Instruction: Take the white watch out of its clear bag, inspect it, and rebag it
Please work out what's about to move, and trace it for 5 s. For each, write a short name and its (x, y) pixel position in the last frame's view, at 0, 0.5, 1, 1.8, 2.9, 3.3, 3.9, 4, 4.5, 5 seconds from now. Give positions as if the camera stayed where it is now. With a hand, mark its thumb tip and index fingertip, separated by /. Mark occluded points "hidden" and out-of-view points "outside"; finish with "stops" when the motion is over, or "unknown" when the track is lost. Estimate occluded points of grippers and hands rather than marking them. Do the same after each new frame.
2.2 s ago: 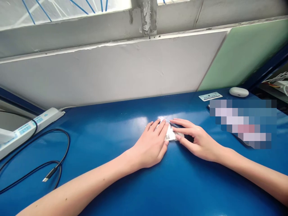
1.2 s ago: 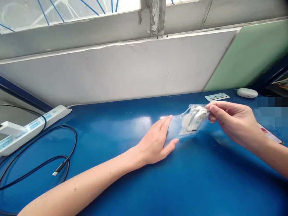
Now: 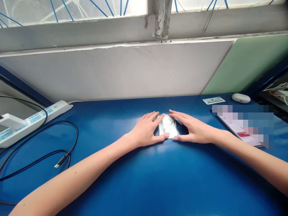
left hand: (167, 137)/(164, 116) (165, 142)/(163, 116) (166, 142)/(164, 117) (165, 141)/(163, 116) (162, 137)/(163, 114) (157, 122)/(160, 115) (163, 129)/(161, 116) (165, 136)/(163, 117) (165, 138)/(163, 118) (163, 136)/(164, 120)
right hand: (175, 139)/(169, 115) (176, 140)/(170, 114) (177, 139)/(171, 114) (178, 134)/(172, 114) (177, 132)/(171, 116) (179, 130)/(172, 124) (177, 133)/(171, 117) (178, 133)/(171, 117) (177, 137)/(171, 116) (178, 138)/(171, 116)

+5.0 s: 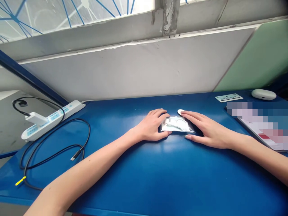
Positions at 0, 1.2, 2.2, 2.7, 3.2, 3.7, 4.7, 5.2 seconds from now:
right hand: (187, 137)/(180, 114) (191, 121)/(183, 113) (188, 134)/(182, 114) (188, 134)/(183, 113) (185, 129)/(181, 116) (188, 123)/(181, 117) (190, 122)/(180, 116) (193, 121)/(182, 116)

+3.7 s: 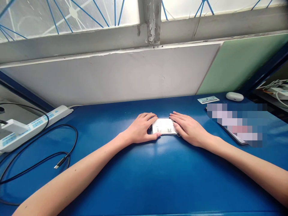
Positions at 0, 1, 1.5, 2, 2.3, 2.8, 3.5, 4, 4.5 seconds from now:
right hand: (173, 124)/(168, 119) (175, 123)/(167, 118) (178, 123)/(169, 118) (176, 124)/(174, 125) (175, 124)/(171, 121) (174, 129)/(169, 124) (174, 129)/(169, 127) (176, 128)/(170, 125) (177, 130)/(172, 123)

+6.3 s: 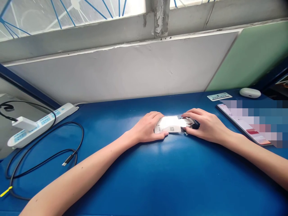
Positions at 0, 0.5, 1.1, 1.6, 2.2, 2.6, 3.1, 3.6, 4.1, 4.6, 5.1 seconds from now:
clear plastic bag with white label: (170, 125) (170, 125) (171, 124) (169, 123) (171, 124) (174, 126) (176, 127) (176, 127) (187, 127) stops
white wristwatch: (187, 122) (189, 124) (191, 120) (187, 109) (185, 115) (184, 120) (185, 121) (188, 122) (177, 101) (173, 105) (172, 104)
left hand: (167, 134)/(166, 120) (169, 137)/(167, 120) (168, 137)/(167, 119) (165, 133)/(165, 119) (170, 124)/(170, 108) (175, 130)/(178, 119) (170, 124)/(174, 121) (170, 121)/(174, 124) (180, 119)/(184, 127) (186, 118)/(188, 128) (182, 117)/(186, 126)
right hand: (186, 126)/(182, 118) (187, 128)/(185, 122) (189, 125)/(183, 119) (194, 111)/(188, 105) (190, 118)/(183, 111) (190, 124)/(182, 115) (189, 129)/(183, 115) (188, 126)/(181, 118) (173, 94)/(169, 100) (168, 99)/(158, 99) (168, 97)/(159, 100)

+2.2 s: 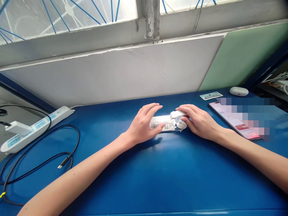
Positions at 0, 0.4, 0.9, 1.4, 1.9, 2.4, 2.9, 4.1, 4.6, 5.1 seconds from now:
clear plastic bag with white label: (164, 124) (167, 125) (168, 126) (168, 126) (178, 125) stops
white wristwatch: (178, 114) (177, 119) (178, 120) (180, 121) (168, 101) (164, 105) (164, 104) (163, 105) (164, 103) (166, 105)
left hand: (163, 124)/(164, 108) (168, 129)/(171, 118) (163, 123)/(168, 120) (163, 120)/(167, 124) (172, 118)/(176, 126) (176, 117)/(180, 126) (173, 116)/(177, 124) (167, 117)/(175, 124) (174, 118)/(174, 122) (172, 117)/(179, 123)
right hand: (182, 117)/(176, 110) (182, 123)/(174, 114) (181, 127)/(174, 115) (180, 125)/(173, 117) (164, 95)/(161, 100) (161, 99)/(151, 100) (160, 98)/(152, 100) (165, 93)/(153, 98) (165, 91)/(155, 97) (163, 92)/(156, 97)

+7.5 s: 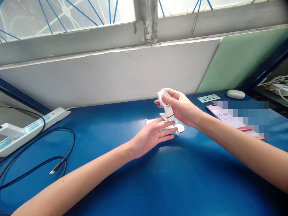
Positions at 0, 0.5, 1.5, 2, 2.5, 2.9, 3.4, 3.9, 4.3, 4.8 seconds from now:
clear plastic bag with white label: (169, 127) (169, 127) (169, 127) (169, 127) (169, 127) (169, 127) (169, 127) (169, 127) (163, 127) (162, 126)
white wristwatch: (165, 103) (159, 114) (162, 114) (163, 113) (164, 113) (160, 112) (168, 122) (169, 124) (175, 121) (180, 120)
left hand: (166, 120)/(174, 118) (171, 121)/(173, 123) (171, 121)/(174, 132) (171, 122)/(174, 132) (169, 122)/(175, 130) (166, 118)/(170, 124) (162, 127)/(168, 122) (169, 135)/(166, 111) (164, 133)/(159, 115) (162, 132)/(163, 121)
right hand: (161, 93)/(161, 97) (153, 110)/(154, 109) (160, 94)/(146, 102) (163, 91)/(147, 101) (165, 91)/(149, 97) (155, 102)/(149, 98) (177, 127)/(170, 115) (183, 130)/(174, 124) (186, 124)/(178, 120) (191, 123)/(183, 120)

